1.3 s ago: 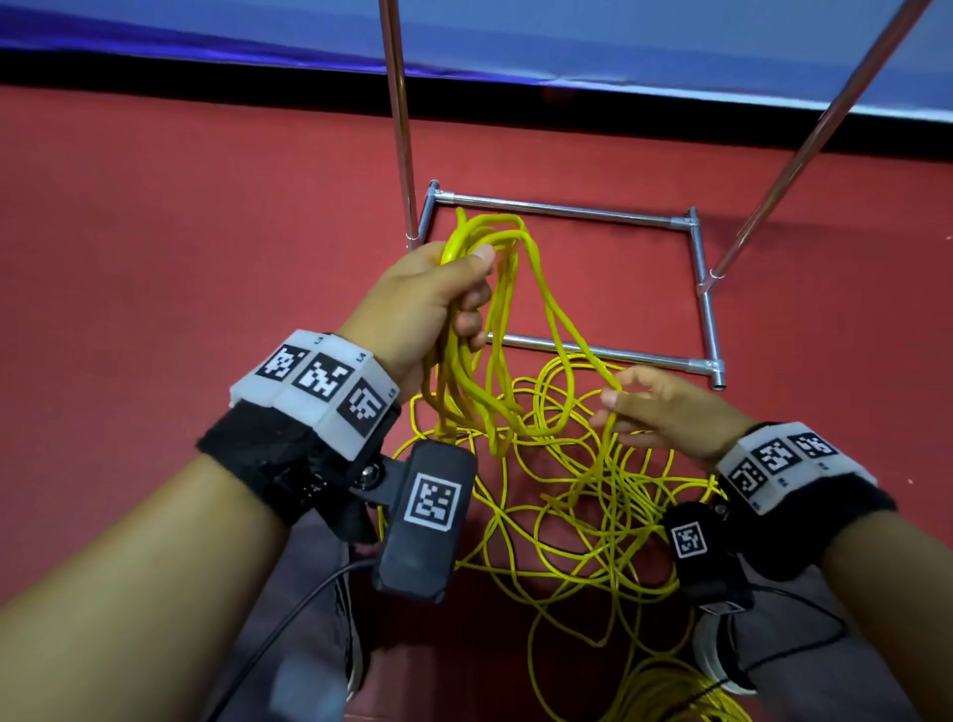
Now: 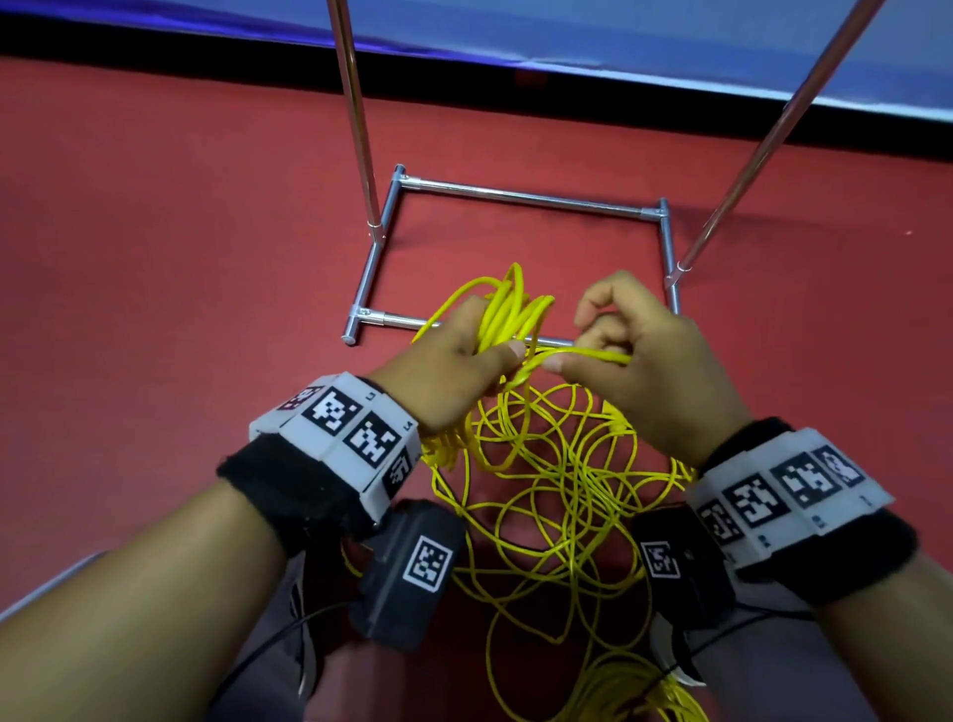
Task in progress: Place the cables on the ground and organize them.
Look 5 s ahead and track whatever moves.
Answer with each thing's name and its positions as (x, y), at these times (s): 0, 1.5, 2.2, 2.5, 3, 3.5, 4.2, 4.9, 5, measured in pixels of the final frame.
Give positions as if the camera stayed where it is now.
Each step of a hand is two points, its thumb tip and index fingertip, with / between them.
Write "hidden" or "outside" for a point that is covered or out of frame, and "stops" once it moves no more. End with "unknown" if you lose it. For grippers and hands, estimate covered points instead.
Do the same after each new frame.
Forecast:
long yellow cable: (509, 380) (478, 399) (444, 386) (460, 395) (480, 415) (451, 399) (450, 394) (448, 412) (450, 418)
left hand: (537, 342)/(516, 340) (506, 319)/(501, 317) (469, 293)/(462, 297) (489, 298)/(488, 303) (514, 317)/(506, 319) (475, 293)/(475, 299) (475, 294)/(471, 301) (490, 311)/(489, 328) (498, 320)/(496, 327)
right hand: (541, 366)/(584, 339) (535, 358)/(538, 324) (647, 317)/(641, 329) (559, 368)/(557, 368) (498, 352)/(560, 291) (556, 333)/(563, 340) (519, 384)/(536, 343) (542, 305)/(527, 308) (531, 306)/(516, 311)

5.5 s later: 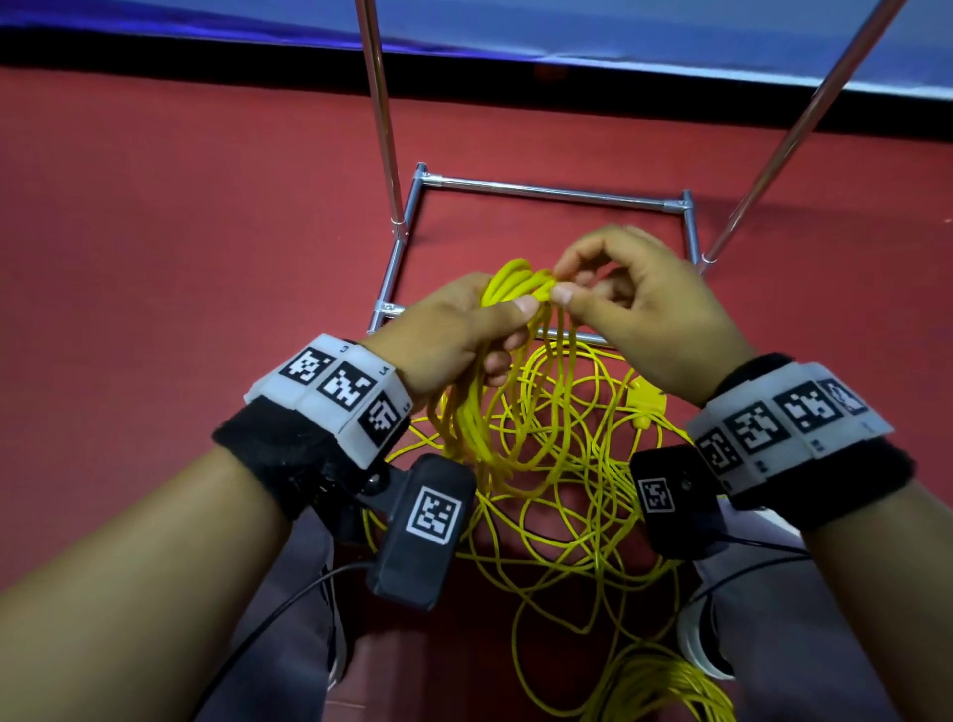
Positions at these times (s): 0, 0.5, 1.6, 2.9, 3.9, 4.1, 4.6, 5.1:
long yellow cable: (471, 405) (455, 402) (440, 384) (537, 386) (466, 355) (459, 355) (455, 357) (481, 328)
left hand: (538, 300)/(522, 325) (514, 304)/(497, 329) (485, 241)/(513, 278) (574, 331)/(564, 300) (477, 270)/(469, 261) (470, 269)/(463, 263) (466, 250)/(461, 256) (477, 203)/(476, 205)
right hand: (552, 290)/(555, 273) (560, 301)/(549, 295) (575, 345)/(553, 328) (589, 379)/(577, 349) (603, 338)/(599, 350) (595, 336)/(592, 351) (652, 323)/(646, 334) (594, 406)/(602, 414)

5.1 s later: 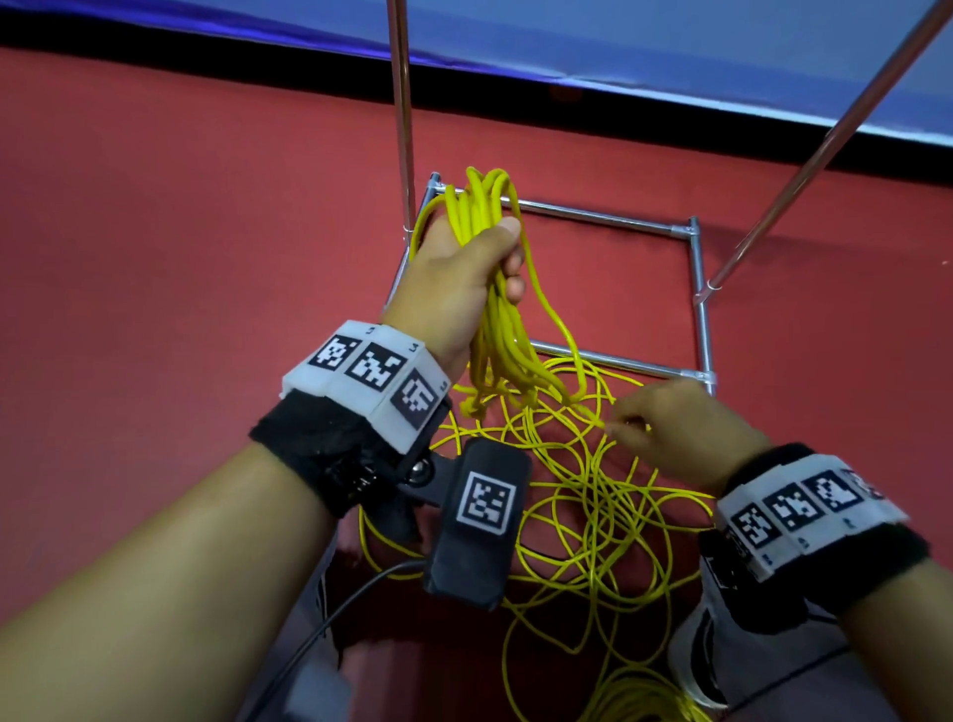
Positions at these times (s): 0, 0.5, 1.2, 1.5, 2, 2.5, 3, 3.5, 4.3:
long yellow cable: (500, 345) (529, 398) (516, 406) (490, 391) (502, 404) (519, 414) (513, 406) (508, 416) (489, 413)
left hand: (510, 225)/(510, 228) (574, 309)/(556, 293) (561, 312)/(559, 315) (536, 296)/(535, 294) (549, 308)/(552, 302) (579, 333)/(579, 332) (552, 309)/(568, 316) (567, 298)/(571, 332) (550, 284)/(569, 347)
right hand: (604, 427)/(612, 436) (558, 404)/(563, 372) (582, 347)/(616, 351) (633, 331)/(619, 345) (582, 364)/(597, 341) (587, 311)/(604, 298) (569, 352)/(552, 339) (613, 308)/(631, 272) (614, 326)/(602, 314)

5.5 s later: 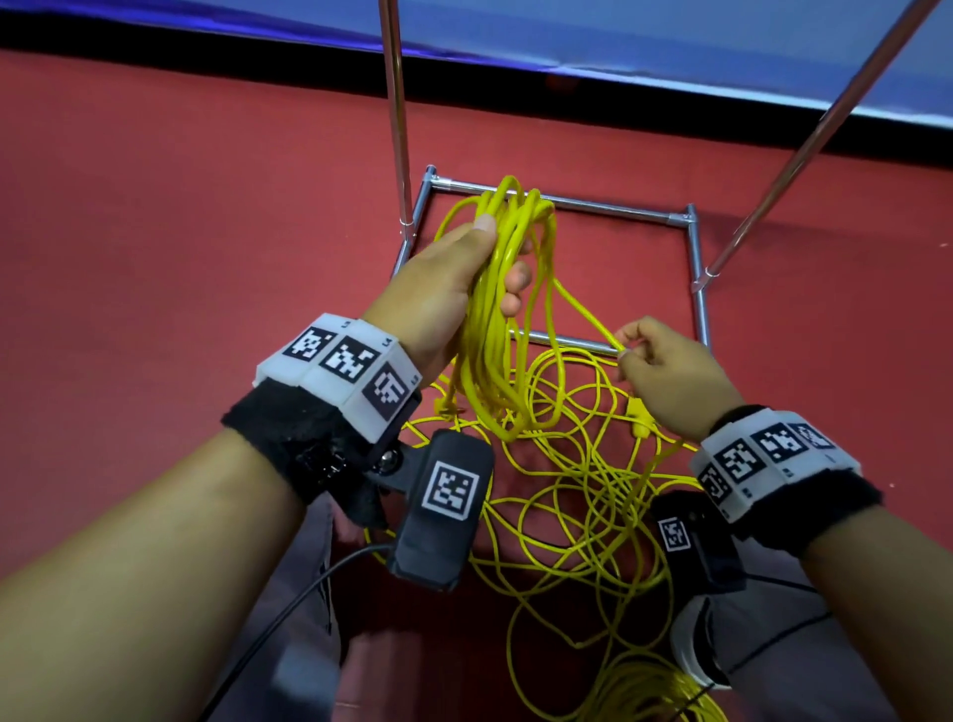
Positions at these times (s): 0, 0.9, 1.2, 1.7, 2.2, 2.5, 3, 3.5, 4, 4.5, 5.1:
long yellow cable: (488, 350) (524, 383) (521, 394) (485, 372) (483, 338) (508, 367) (536, 395) (487, 356) (471, 328) (526, 384) (517, 382)
left hand: (493, 214)/(530, 245) (558, 304)/(558, 272) (562, 307)/(556, 296) (498, 285)/(504, 266) (495, 247)/(500, 237) (541, 267)/(520, 257) (579, 319)/(570, 285) (498, 268)/(497, 260) (461, 229)/(461, 221) (560, 305)/(544, 294) (554, 305)/(553, 306)
right hand: (622, 350)/(610, 345) (581, 373)/(571, 343) (563, 348)/(614, 322) (634, 352)/(626, 340) (660, 367)/(649, 365) (594, 410)/(545, 397) (564, 359)/(601, 302) (637, 322)/(609, 314) (637, 403)/(610, 411) (572, 364)/(600, 328) (594, 388)/(586, 395)

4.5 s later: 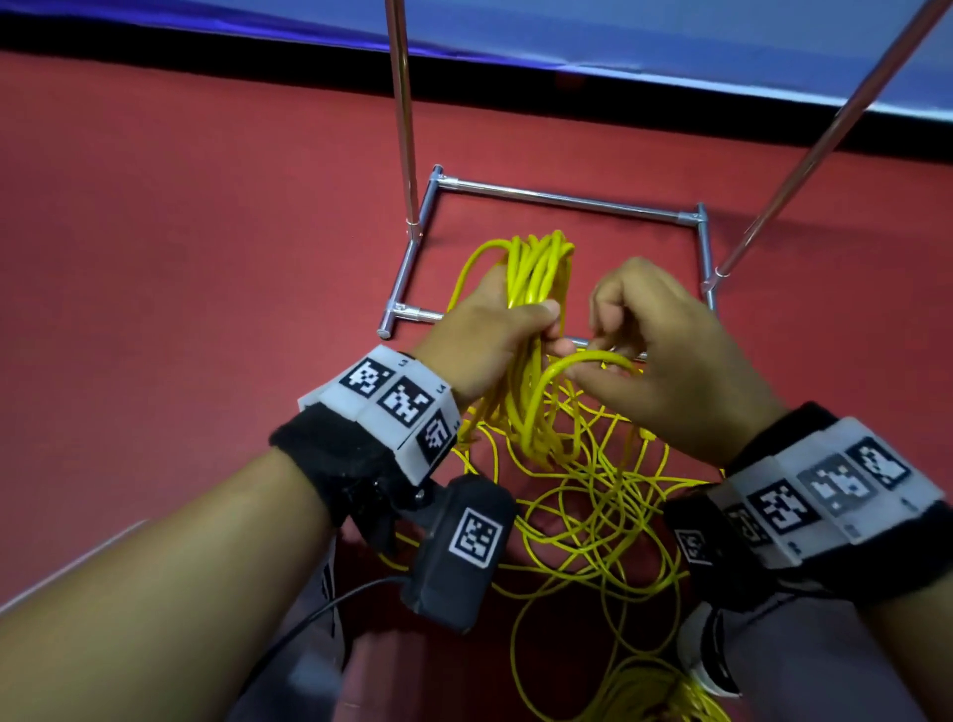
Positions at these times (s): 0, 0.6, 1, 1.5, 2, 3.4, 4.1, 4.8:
long yellow cable: (529, 387) (520, 384) (504, 385) (509, 391) (507, 409) (477, 392) (519, 355) (485, 285)
left hand: (564, 306)/(548, 295) (558, 306)/(556, 308) (528, 250)/(549, 306) (549, 280)/(565, 324) (571, 282)/(581, 333) (538, 249)/(549, 304) (549, 245)/(576, 265) (465, 163)/(484, 169)
right hand: (576, 367)/(604, 331) (599, 390)/(591, 398) (621, 320)/(611, 319) (638, 262)/(626, 255) (616, 280)/(613, 273) (590, 339)/(582, 316) (618, 330)/(618, 353) (597, 422)/(597, 418)

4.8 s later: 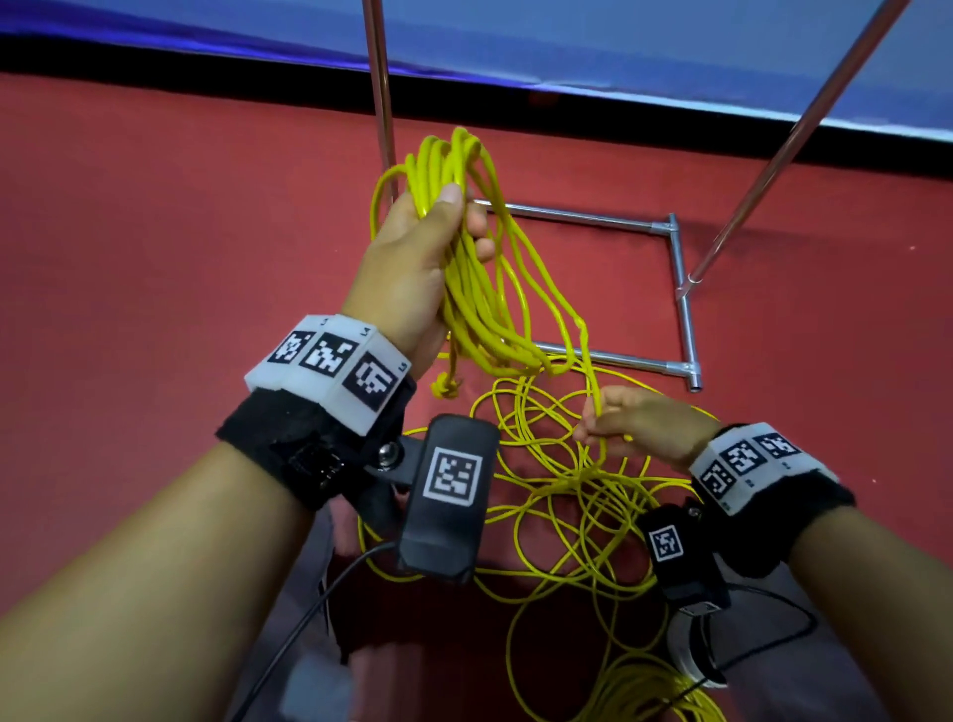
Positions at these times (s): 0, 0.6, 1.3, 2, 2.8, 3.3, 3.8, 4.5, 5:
long yellow cable: (474, 298) (501, 336) (481, 348) (478, 335) (471, 321) (519, 368) (526, 391) (512, 406) (517, 400)
left hand: (453, 185)/(471, 190) (534, 277)/(515, 252) (505, 262)/(493, 258) (487, 256)/(489, 256) (480, 229)/(475, 231) (556, 300)/(542, 275) (576, 340)/(567, 313) (564, 356)/(556, 338) (564, 344)/(558, 309)
right hand: (583, 425)/(583, 421) (579, 362)/(556, 361) (579, 381)/(582, 379) (609, 406)/(600, 412) (562, 457)/(542, 473) (557, 396)/(598, 334) (549, 386)/(596, 298) (592, 333)/(570, 306) (554, 308)/(573, 325)

